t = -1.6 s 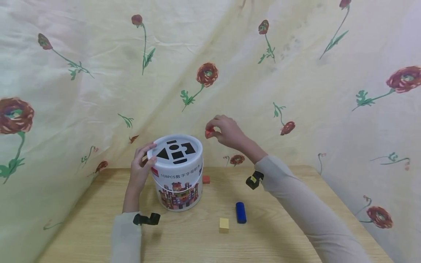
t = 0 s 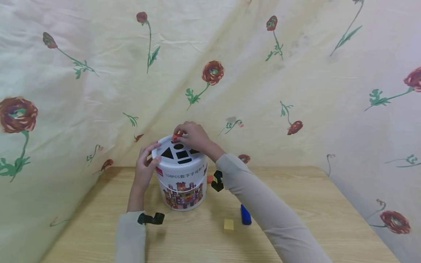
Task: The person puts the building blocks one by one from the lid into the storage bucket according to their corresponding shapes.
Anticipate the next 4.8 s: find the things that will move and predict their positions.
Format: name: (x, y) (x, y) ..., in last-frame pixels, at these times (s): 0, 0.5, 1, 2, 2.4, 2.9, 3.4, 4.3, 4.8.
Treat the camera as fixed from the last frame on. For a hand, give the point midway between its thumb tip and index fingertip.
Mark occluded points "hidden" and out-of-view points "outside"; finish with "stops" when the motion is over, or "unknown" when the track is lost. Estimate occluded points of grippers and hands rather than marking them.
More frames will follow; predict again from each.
right hand: (181, 138) (182, 139) (184, 138) (200, 136) (214, 139) (220, 158) (217, 172) (217, 182) (218, 186)

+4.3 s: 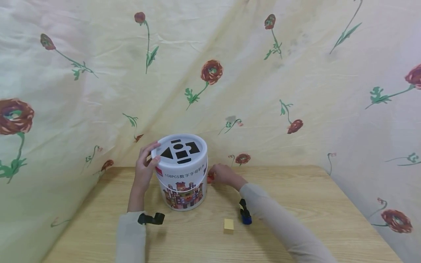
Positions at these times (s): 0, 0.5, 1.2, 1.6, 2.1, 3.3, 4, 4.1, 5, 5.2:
small red block: (210, 179) (210, 183) (214, 189) (217, 192) (216, 191) (220, 145) (196, 125) (192, 125) (178, 135) (177, 135)
right hand: (217, 181) (218, 185) (222, 192) (223, 195) (222, 193) (230, 146) (207, 124) (203, 125) (188, 135) (187, 135)

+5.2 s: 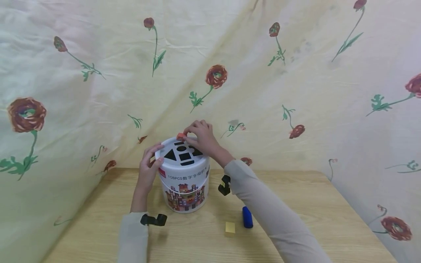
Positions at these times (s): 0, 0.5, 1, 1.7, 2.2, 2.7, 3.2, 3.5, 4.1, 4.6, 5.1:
blue cylinder block: (247, 217) (247, 217) (247, 217) (247, 217) (247, 217) (247, 217) (247, 217) (247, 217) (246, 217) (240, 214) (234, 211)
right hand: (191, 137) (189, 138) (188, 138) (189, 138) (203, 141) (229, 159) (242, 191) (249, 206) (253, 217) (247, 215) (240, 211)

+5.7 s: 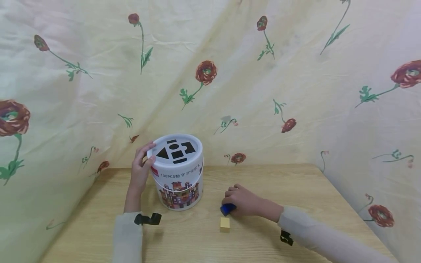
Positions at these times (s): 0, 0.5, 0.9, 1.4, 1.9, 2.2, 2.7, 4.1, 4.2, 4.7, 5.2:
blue cylinder block: (228, 208) (223, 194) (222, 178) (217, 151) (201, 132) (192, 129) (178, 135) (174, 139) (175, 139) (174, 139) hidden
right hand: (234, 209) (228, 196) (225, 180) (222, 153) (207, 132) (199, 129) (185, 133) (180, 137) stops

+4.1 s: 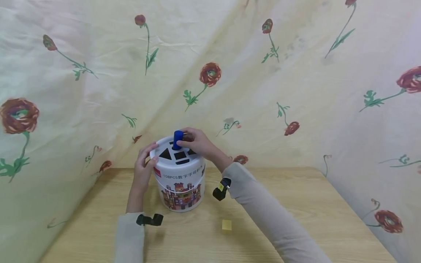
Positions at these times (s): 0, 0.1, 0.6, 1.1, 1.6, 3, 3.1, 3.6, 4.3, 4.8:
right hand: (184, 138) (184, 138) (183, 139) (184, 138) (184, 138) (212, 143) (216, 148) (224, 181) (231, 214) (234, 224)

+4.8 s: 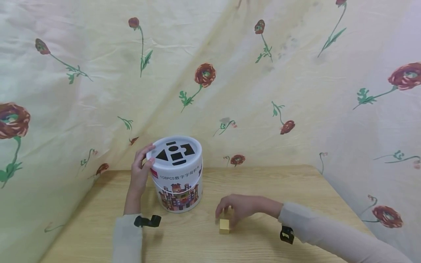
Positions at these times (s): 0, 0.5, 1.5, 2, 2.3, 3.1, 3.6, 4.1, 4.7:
yellow cube block: (224, 226) (223, 226) (219, 223) (217, 220) (216, 216) (210, 192) (205, 175) (199, 158) (190, 143)
right hand: (231, 224) (231, 227) (226, 226) (225, 223) (224, 218) (216, 193) (212, 176) (206, 159) (197, 144)

